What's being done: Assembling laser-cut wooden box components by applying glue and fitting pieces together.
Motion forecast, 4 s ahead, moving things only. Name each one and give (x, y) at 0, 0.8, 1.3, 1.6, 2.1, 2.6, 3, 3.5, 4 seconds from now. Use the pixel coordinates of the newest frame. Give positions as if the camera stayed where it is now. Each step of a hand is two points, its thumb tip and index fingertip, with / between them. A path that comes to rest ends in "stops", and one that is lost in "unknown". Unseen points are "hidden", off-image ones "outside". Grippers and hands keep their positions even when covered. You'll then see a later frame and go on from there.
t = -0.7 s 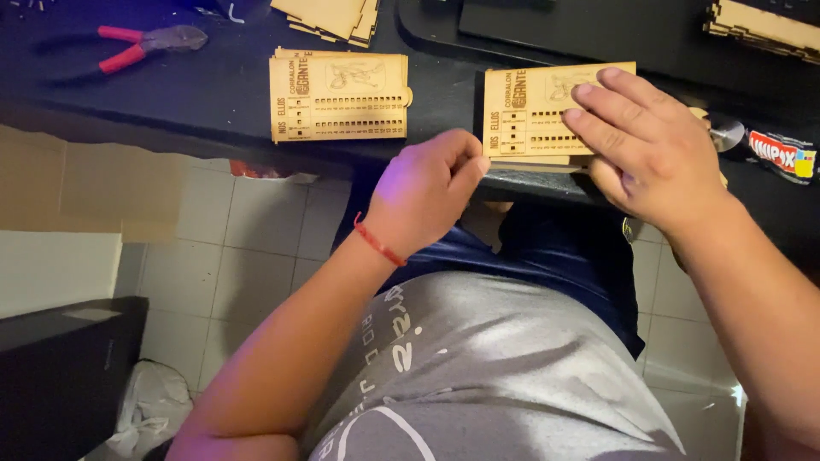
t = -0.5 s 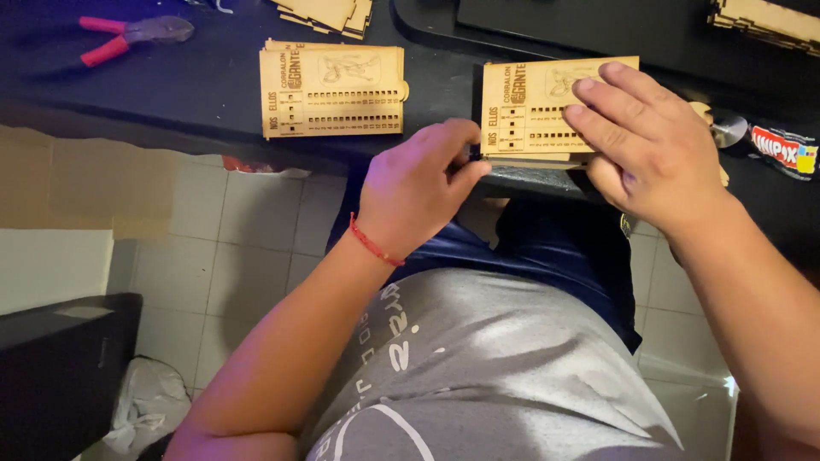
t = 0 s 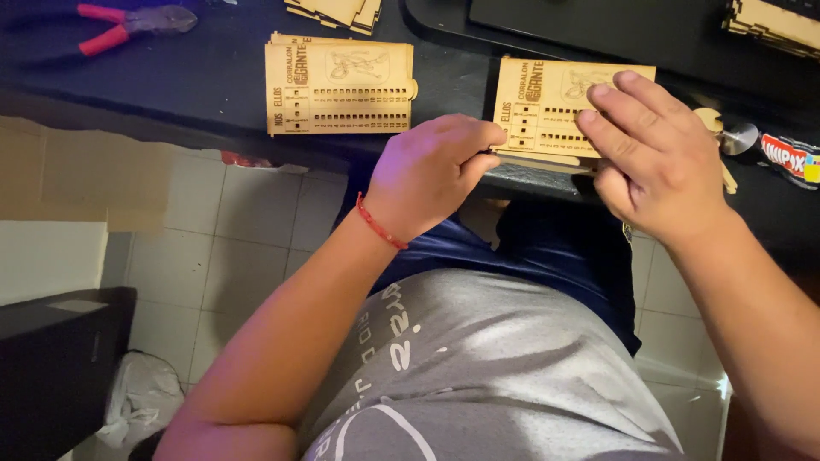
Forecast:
engraved wooden box lid: (574, 110) (574, 109) (577, 101) (578, 100) (574, 97) (574, 98) (592, 95) (591, 104) (592, 108)
left hand: (492, 156)/(497, 146) (493, 152)/(499, 140) (498, 146)/(498, 123) (497, 146)/(502, 123) (489, 141)/(494, 126) (492, 145)/(493, 110) (522, 168)/(536, 92) (535, 162)/(563, 72) (544, 168)/(564, 69)
right hand: (614, 144)/(581, 117) (620, 148)/(582, 124) (619, 150)/(584, 123) (620, 150)/(585, 124) (621, 147)/(586, 126) (616, 148)/(585, 128) (664, 193)/(674, 156) (618, 176)/(674, 96) (620, 195)/(690, 102)

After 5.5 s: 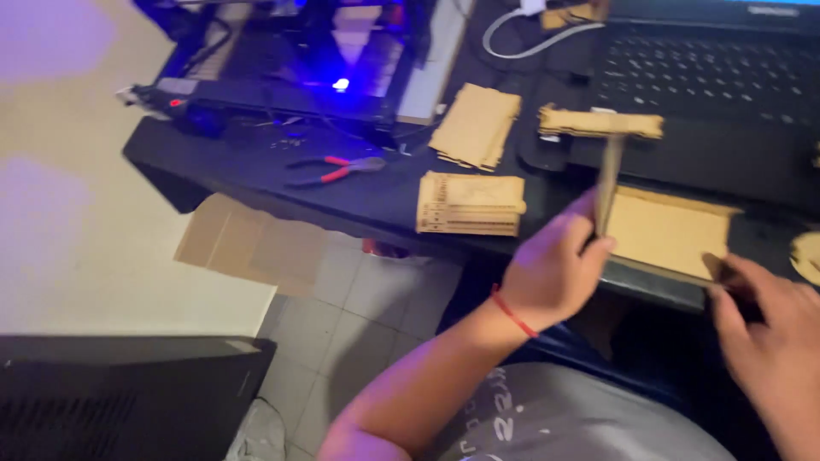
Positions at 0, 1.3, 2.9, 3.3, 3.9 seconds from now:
engraved wooden box lid: (609, 186) (668, 226) stops
left hand: (609, 243)/(606, 208) (594, 319)/(619, 307) (415, 212)/(429, 205) (390, 187)/(421, 158) (423, 185)/(419, 194)

